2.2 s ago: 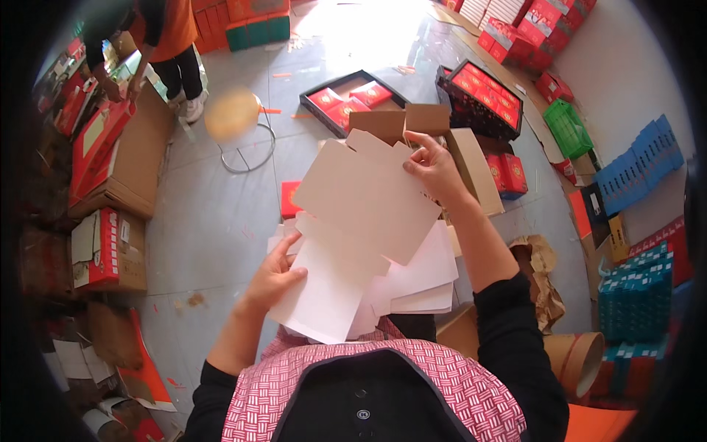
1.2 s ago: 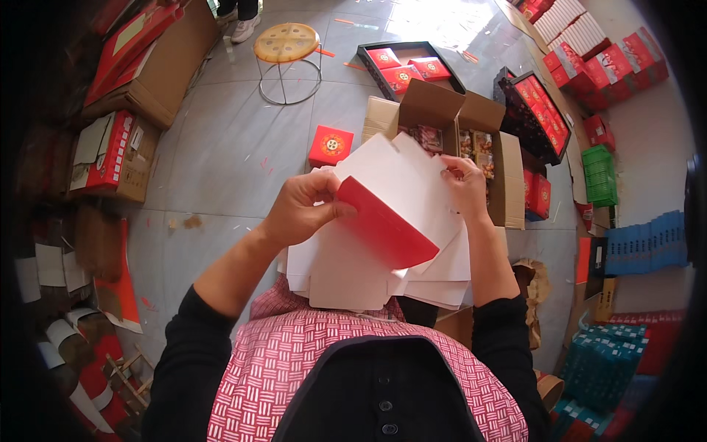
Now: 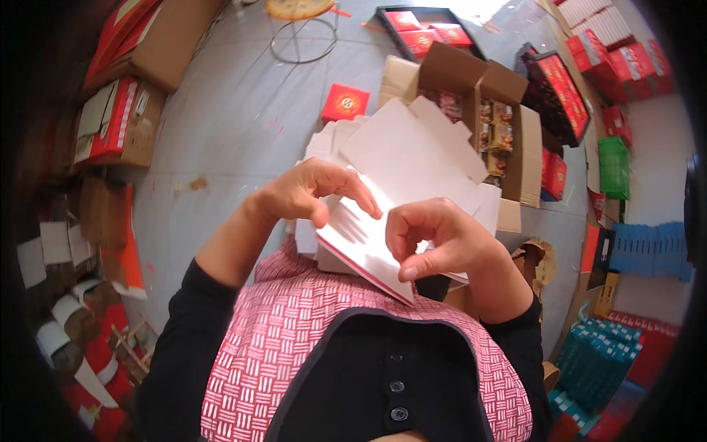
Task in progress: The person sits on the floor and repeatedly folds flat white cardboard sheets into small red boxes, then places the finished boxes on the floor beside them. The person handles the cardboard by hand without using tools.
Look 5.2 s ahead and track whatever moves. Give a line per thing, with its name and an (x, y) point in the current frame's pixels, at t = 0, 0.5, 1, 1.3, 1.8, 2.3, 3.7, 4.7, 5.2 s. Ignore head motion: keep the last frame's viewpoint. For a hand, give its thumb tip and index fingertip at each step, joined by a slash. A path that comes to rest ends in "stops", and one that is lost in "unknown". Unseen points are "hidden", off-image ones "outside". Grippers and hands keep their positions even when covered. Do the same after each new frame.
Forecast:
red and white folding cardboard box: (392, 199) (384, 209) (406, 171) (403, 172) (402, 188) (400, 191) (389, 236) stops
left hand: (317, 234)/(369, 209) (320, 244)/(358, 212) (373, 154)/(385, 147) (391, 165)/(400, 155) (398, 194)/(399, 176) (406, 168)/(411, 160) (388, 224)/(380, 205) (389, 204)/(391, 198) (396, 202)/(399, 194)
right hand: (397, 281)/(402, 257) (376, 268)/(379, 259) (396, 283)/(378, 264) (391, 228)/(377, 214) (458, 148)/(431, 145) (416, 144)/(405, 150) (415, 204)/(392, 184) (422, 211)/(400, 190) (427, 227)/(402, 202)

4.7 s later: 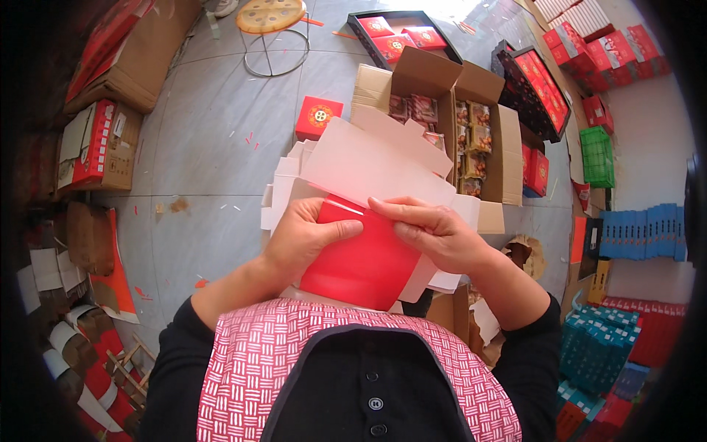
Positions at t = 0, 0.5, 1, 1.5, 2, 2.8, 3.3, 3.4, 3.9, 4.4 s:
red and white folding cardboard box: (360, 252) (358, 254) (359, 219) (359, 242) (361, 252) (361, 249) (358, 250) (357, 251) (357, 256) (350, 253)
left hand: (360, 222)/(363, 215) (367, 220)/(371, 211) (338, 193)/(336, 153) (335, 195)/(346, 182) (334, 202)/(345, 198) (335, 210)/(336, 190) (336, 214)/(339, 205) (335, 215)/(338, 206) (387, 230)/(387, 216) (387, 225)/(387, 216)
right hand: (395, 227)/(371, 207) (401, 243)/(373, 220) (416, 222)/(413, 196) (409, 231)/(405, 214) (414, 213)/(413, 215) (383, 209)/(368, 189) (398, 192)/(385, 181) (409, 203)/(396, 189) (398, 209)/(386, 200) (401, 221)/(394, 213)

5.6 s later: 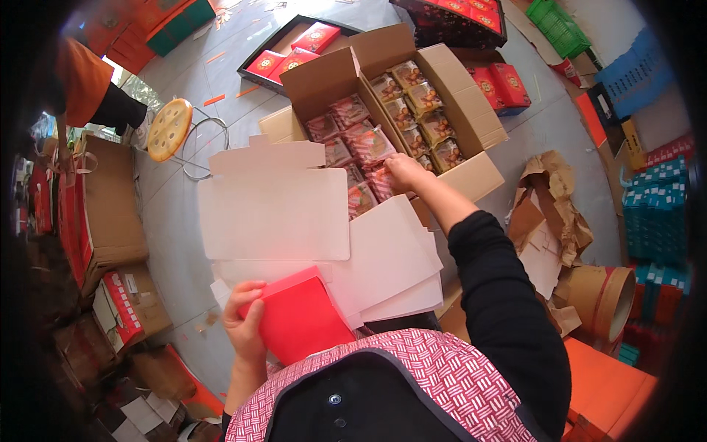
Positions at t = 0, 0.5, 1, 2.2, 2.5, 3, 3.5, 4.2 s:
red and white folding cardboard box: (304, 317) (267, 296) (232, 276) (315, 307) (323, 311) (323, 328) (327, 338) (325, 338)
mooncake in pink wrapper: (382, 182) (435, 132) (305, 295) hidden hidden hidden hidden hidden
left hand: (261, 303)/(258, 296) (217, 297)/(220, 286) (198, 310)/(197, 290) (261, 303)/(260, 275) (278, 297)/(286, 282) (282, 308)/(290, 297) (291, 322)/(277, 303) (310, 326)/(297, 320)
right hand: (391, 177)/(389, 169) (437, 144)/(450, 137) (322, 311)/(335, 263) (346, 296)/(353, 247) (353, 293)/(346, 274) (351, 292)/(351, 297) (322, 312)/(304, 294) (330, 306)/(307, 299)

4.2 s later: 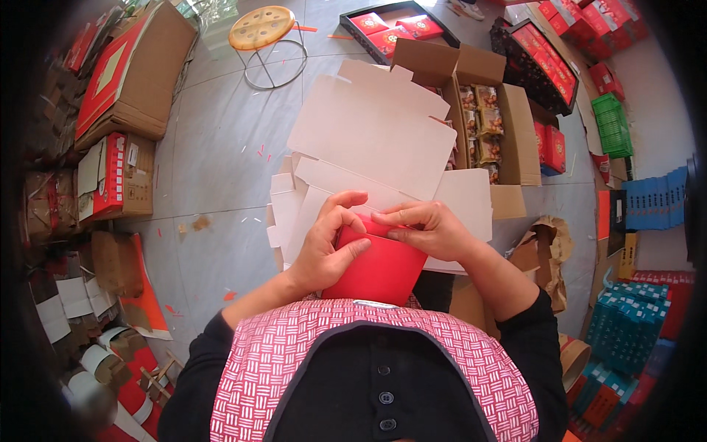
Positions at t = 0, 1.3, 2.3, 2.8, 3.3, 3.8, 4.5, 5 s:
red and white folding cardboard box: (376, 263) (370, 266) (373, 266) (369, 267) (381, 241) (375, 143) (325, 127) (321, 114)
red and white folding cardboard box: (365, 164) (365, 164) (365, 164) (365, 164) (365, 164) (365, 164) (407, 167) (358, 167)
left hand: (365, 246)/(361, 233) (405, 242)/(404, 239) (362, 270)/(356, 224) (361, 254)/(354, 235) (330, 166)/(359, 176) (338, 147)/(340, 137) (314, 131)/(301, 133) (274, 147)/(296, 130)
right hand: (392, 234)/(375, 218) (422, 244)/(414, 231) (424, 254)/(421, 247) (412, 247)/(398, 242) (415, 240)/(422, 210) (428, 210)/(428, 183) (476, 242)/(479, 230) (429, 214)/(433, 201)

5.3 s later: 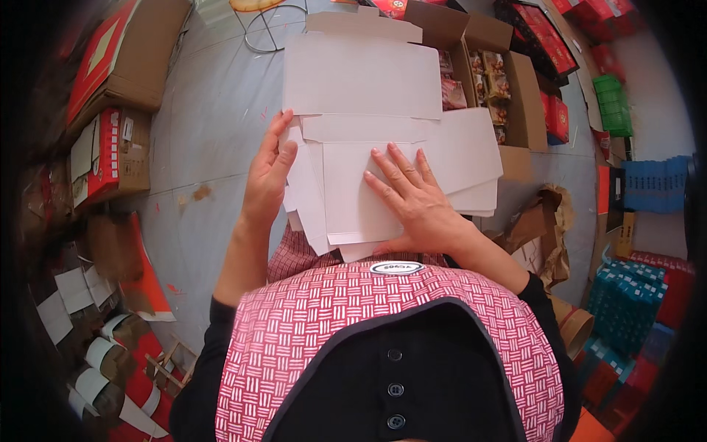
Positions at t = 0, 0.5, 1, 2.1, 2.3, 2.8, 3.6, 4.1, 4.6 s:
red and white folding cardboard box: (362, 127) (375, 134) (408, 195) (404, 202) stops
left hand: (291, 142)/(292, 114) (356, 233)/(371, 210) (382, 214)/(387, 195) (396, 193)/(391, 161) (393, 189)/(388, 158) (390, 202)/(389, 178) (395, 188)/(399, 185) (392, 183)/(397, 178) (393, 179)/(398, 170)
right hand: (380, 246)/(370, 174) (401, 240)/(400, 231) (444, 104)/(440, 105) (415, 164)/(402, 155) (428, 162)/(407, 148) (426, 181)/(401, 159) (419, 180)/(398, 159) (428, 187)/(401, 164) (451, 191)/(417, 170)

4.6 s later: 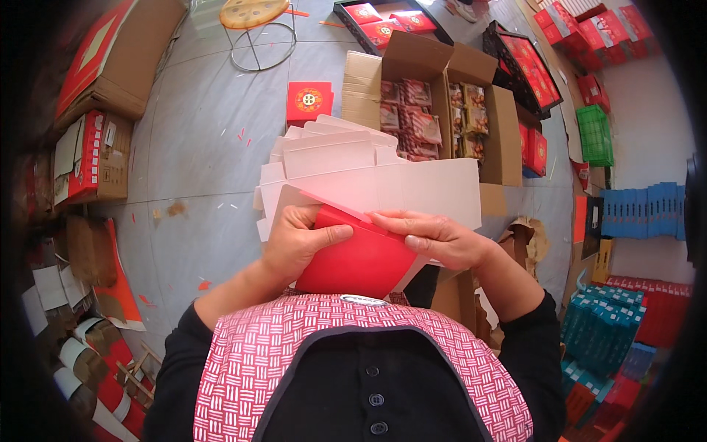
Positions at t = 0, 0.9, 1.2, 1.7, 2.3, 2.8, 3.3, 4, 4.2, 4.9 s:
red and white folding cardboard box: (356, 252) (363, 226) (376, 199) (379, 205) (373, 218) (377, 239) (373, 246) (383, 252) (385, 249) (378, 249)
left hand: (349, 227)/(356, 217) (340, 181)/(322, 147) (312, 188)/(257, 144) (353, 203)/(340, 145) (344, 188)/(347, 161) (340, 187)/(354, 181) (340, 197)/(351, 195) (356, 211)/(363, 206) (358, 213)/(353, 191) (352, 213)/(359, 200)
right hand: (406, 242)/(374, 219) (409, 218)/(396, 184) (425, 208)/(430, 178) (425, 210)/(426, 185) (424, 209)/(417, 182) (458, 210)/(447, 185) (443, 209)/(435, 206) (400, 220)/(385, 196) (401, 214)/(386, 193) (400, 213)/(384, 195)

